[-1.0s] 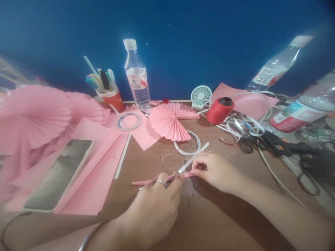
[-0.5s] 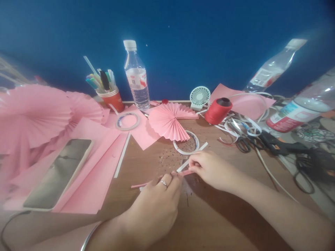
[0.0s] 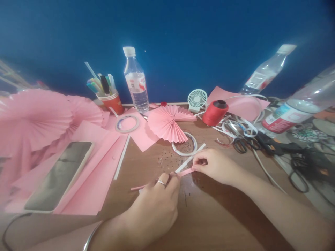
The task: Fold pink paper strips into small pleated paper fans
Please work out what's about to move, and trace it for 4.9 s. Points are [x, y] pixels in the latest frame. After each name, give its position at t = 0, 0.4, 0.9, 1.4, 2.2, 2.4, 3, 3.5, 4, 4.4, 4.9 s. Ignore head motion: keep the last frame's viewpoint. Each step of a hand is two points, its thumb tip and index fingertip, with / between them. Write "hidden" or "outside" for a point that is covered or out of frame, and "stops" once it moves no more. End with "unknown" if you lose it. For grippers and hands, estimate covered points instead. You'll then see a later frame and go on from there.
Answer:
narrow folded pink paper strip: [167, 178] [168, 178] [169, 176] [178, 164] [179, 176] [177, 175] [176, 173] [180, 175] [200, 152] [193, 143] [204, 137]
left hand: [175, 200]/[177, 184] [173, 201]/[174, 187] [168, 182]/[171, 182] [180, 168]/[177, 172] [188, 144]/[190, 154] [184, 143]/[184, 153] [185, 146]/[182, 154] [190, 148]/[186, 156] [203, 163]/[198, 169] [191, 151]/[191, 157] [191, 150]/[192, 158]
right hand: [195, 165]/[198, 170] [199, 164]/[206, 165] [194, 176]/[191, 175] [194, 147]/[197, 132] [192, 140]/[191, 150] [185, 141]/[186, 151] [186, 138]/[185, 143] [195, 132]/[184, 144] [233, 116]/[219, 122] [192, 135]/[190, 139] [209, 125]/[201, 135]

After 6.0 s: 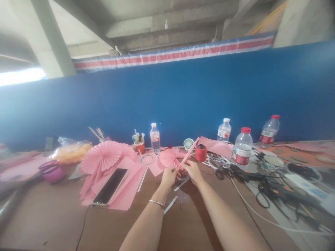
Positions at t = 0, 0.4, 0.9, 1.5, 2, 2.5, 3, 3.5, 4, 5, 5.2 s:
narrow folded pink paper strip: [187, 156] [195, 152] [189, 154] [193, 160] [194, 165] stops
thin white tape roll: hidden [182, 172] [183, 170] [182, 161] [179, 163] [177, 163] [169, 160] [169, 161] [167, 164] [171, 162] [169, 161]
left hand: [180, 168]/[181, 174] [181, 170]/[183, 174] [181, 175]/[183, 175] [176, 163]/[178, 165] [173, 163]/[174, 161] [171, 163]/[172, 161] [164, 161]/[163, 159] [164, 160]/[164, 158] unknown
right hand: [180, 163]/[181, 167] [191, 156]/[187, 165] [193, 160]/[192, 164] [190, 159]/[188, 154] [186, 161]/[184, 156] [186, 160]/[184, 160] [195, 156]/[192, 159] [180, 163]/[178, 165] [172, 177]/[169, 169] [172, 171]/[172, 172] [175, 168]/[175, 173]

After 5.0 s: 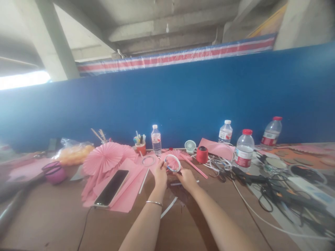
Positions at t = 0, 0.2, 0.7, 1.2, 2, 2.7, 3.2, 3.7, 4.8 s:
thin white tape roll: [172, 164] [170, 163] [164, 158] [157, 165] [167, 163] [179, 168] [179, 167] [180, 171] [174, 161]
left hand: [167, 162]/[167, 160] [165, 162]/[165, 160] [160, 161]/[159, 160] [162, 160]/[161, 159] [172, 169]/[174, 166] [176, 166]/[178, 169] [175, 165]/[176, 170] [175, 165]/[176, 172] [175, 164]/[175, 162]
right hand: [173, 173]/[173, 175] [176, 170]/[176, 175] [199, 161]/[195, 161] [187, 171]/[180, 168] [172, 172]/[171, 168] [183, 163]/[181, 161] [189, 159]/[188, 157] [188, 160]/[186, 163] [187, 169]/[184, 173]

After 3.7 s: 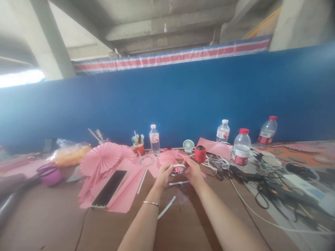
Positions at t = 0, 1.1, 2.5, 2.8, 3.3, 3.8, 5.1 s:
thin white tape roll: [178, 170] [173, 161] [172, 162] [175, 173] [170, 166] [171, 168] [158, 158]
left hand: [174, 165]/[175, 171] [173, 164]/[174, 162] [177, 169]/[178, 165] [180, 169]/[183, 172] [175, 167]/[176, 170] [175, 170]/[177, 172] [161, 162]/[163, 161]
right hand: [186, 159]/[184, 162] [186, 168]/[182, 173] [181, 165]/[180, 167] [198, 149]/[195, 150] [197, 155]/[201, 148] [180, 171]/[176, 168] [187, 165]/[186, 163]

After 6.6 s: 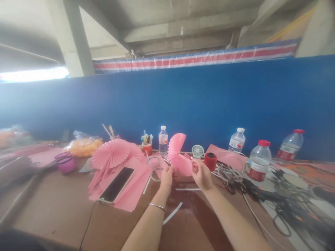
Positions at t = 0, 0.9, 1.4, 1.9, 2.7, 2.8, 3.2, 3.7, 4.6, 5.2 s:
small pleated pink paper fan: [177, 156] [169, 163] [172, 163] [175, 163] [181, 165] [182, 165] [182, 165] [182, 165] [179, 165] [181, 168]
left hand: [174, 165]/[175, 170] [169, 162]/[158, 159] unknown
right hand: [193, 166]/[192, 160] [188, 177]/[193, 169] [184, 182]/[186, 172] [192, 166]/[191, 168] [187, 170]/[187, 165] [187, 170]/[187, 166] [187, 170]/[188, 166] [186, 170]/[187, 168] [187, 169]/[186, 168] [182, 174]/[183, 172]

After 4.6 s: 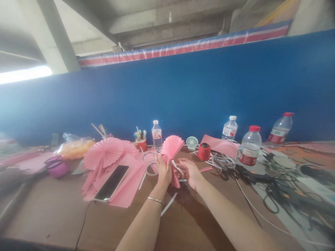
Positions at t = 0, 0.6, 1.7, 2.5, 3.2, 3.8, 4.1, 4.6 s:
small pleated pink paper fan: [172, 159] [174, 162] [172, 164] [177, 164] [178, 166] [174, 166] stops
left hand: [169, 159]/[164, 153] [175, 162]/[170, 152] [168, 161]/[172, 153] [175, 163]/[179, 158] [176, 164]/[178, 159] [169, 157]/[170, 154] [169, 158]/[171, 155] [169, 157]/[173, 157]
right hand: [179, 162]/[178, 161] [174, 167]/[176, 165] [180, 166]/[178, 161] [181, 164]/[180, 158] [178, 160]/[186, 164] [175, 164]/[176, 173] [173, 164]/[174, 175] [173, 165]/[174, 176]

